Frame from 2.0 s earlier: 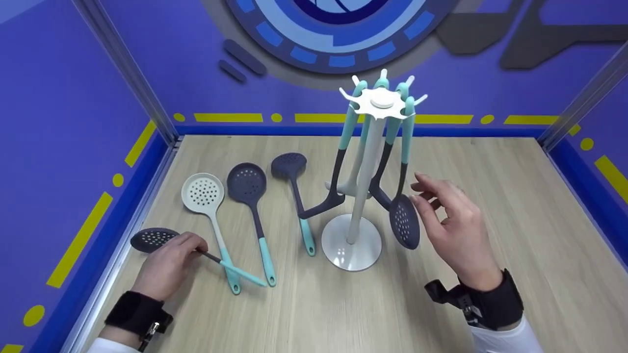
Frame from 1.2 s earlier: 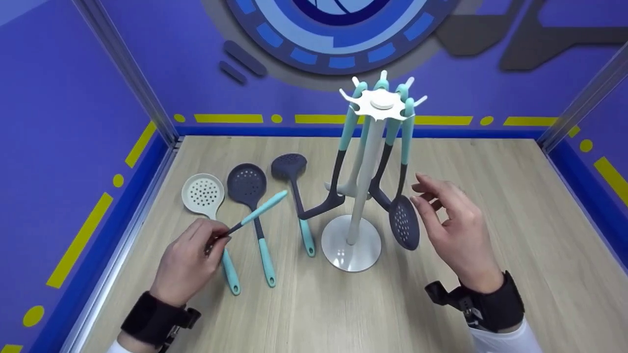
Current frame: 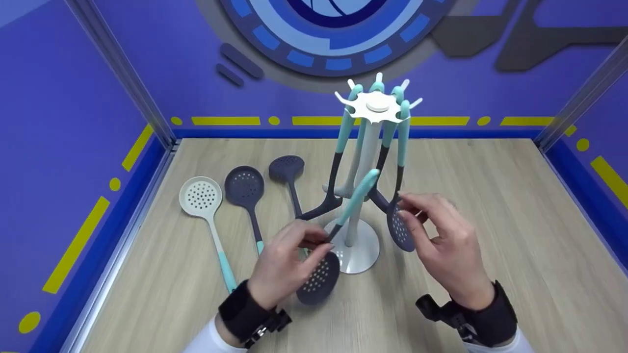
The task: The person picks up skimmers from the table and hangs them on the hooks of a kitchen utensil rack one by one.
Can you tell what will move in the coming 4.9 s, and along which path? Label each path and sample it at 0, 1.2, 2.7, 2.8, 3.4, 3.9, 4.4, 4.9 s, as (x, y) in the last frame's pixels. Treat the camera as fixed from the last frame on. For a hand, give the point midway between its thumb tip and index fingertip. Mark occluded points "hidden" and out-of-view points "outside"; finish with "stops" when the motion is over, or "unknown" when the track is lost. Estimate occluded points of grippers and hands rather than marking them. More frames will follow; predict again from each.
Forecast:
dark skimmer with teal handle: (336, 230) (388, 226) (417, 225) (415, 221) (411, 209) (420, 203) (416, 201) (413, 202)
left hand: (332, 245) (369, 237) (362, 214) (361, 215) (362, 212) stops
right hand: (404, 210) (394, 218) (421, 200) (419, 196) (412, 185) (421, 179) (418, 179) (413, 180)

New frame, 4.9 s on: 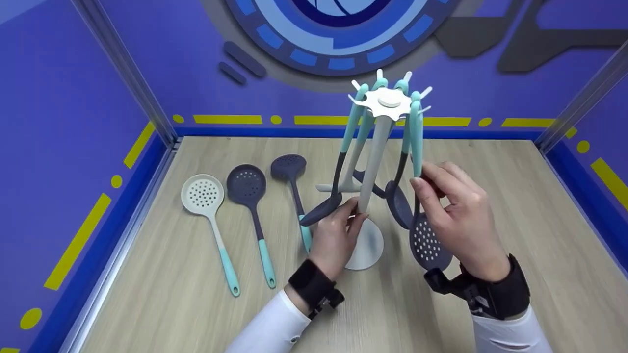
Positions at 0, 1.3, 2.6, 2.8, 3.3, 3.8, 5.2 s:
dark skimmer with teal handle: (417, 201) (404, 195) (400, 191) stops
left hand: (368, 212) (368, 213) (367, 213) (366, 213) (363, 215) (362, 216) (360, 224)
right hand: (417, 179) (405, 189) (401, 195) (401, 196) (402, 195) (403, 196) (411, 192)

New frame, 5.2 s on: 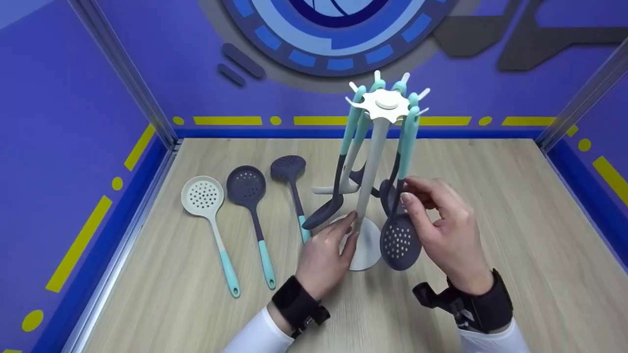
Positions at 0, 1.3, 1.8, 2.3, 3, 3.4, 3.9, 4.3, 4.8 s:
white skimmer with teal handle: (216, 229) (216, 229) (216, 229) (216, 229) (219, 231) (216, 230) (217, 227) (216, 223) (232, 227)
left hand: (359, 225) (284, 226) (252, 231) (223, 238) (226, 239) (223, 235) (226, 231) (226, 227) (239, 229)

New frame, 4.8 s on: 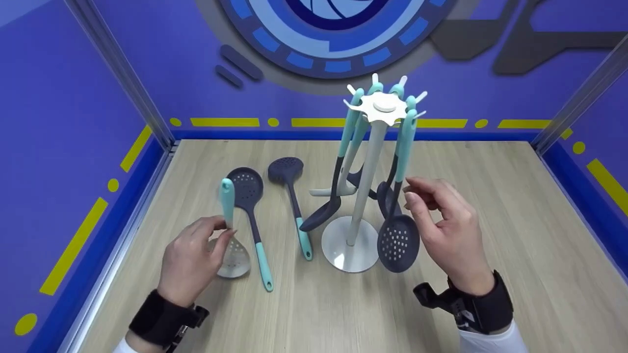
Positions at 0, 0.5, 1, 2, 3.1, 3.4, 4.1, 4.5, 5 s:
white skimmer with teal handle: (230, 229) (265, 234) (321, 230) (377, 212) (379, 207) stops
left hand: (236, 231) (270, 239) (326, 235) (380, 219) (384, 214) (386, 215) (383, 217) (382, 217) (371, 211)

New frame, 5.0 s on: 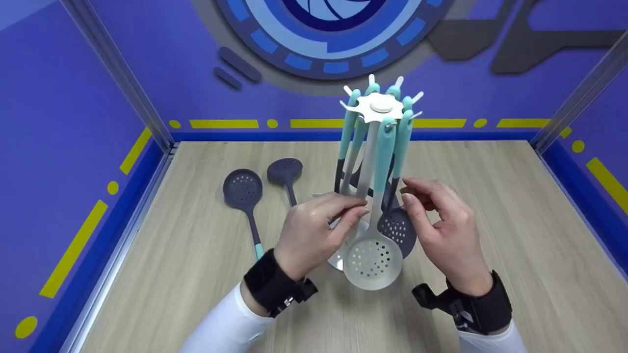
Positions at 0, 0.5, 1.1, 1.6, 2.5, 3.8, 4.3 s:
left hand: (369, 211) (345, 205) (304, 200) (281, 211) (258, 228) (258, 226) (257, 223)

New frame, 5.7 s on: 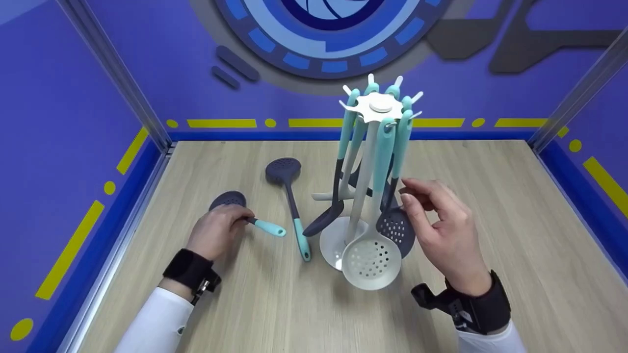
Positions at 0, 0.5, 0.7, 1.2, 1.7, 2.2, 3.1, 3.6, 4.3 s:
dark skimmer with teal handle: (248, 219) (249, 217) (249, 215) (254, 212) (260, 214) (272, 220) (308, 225) (328, 214) (343, 209)
left hand: (254, 222) (255, 221) (256, 220) (260, 218) (265, 222) (278, 231) (314, 237) (335, 229) (348, 221)

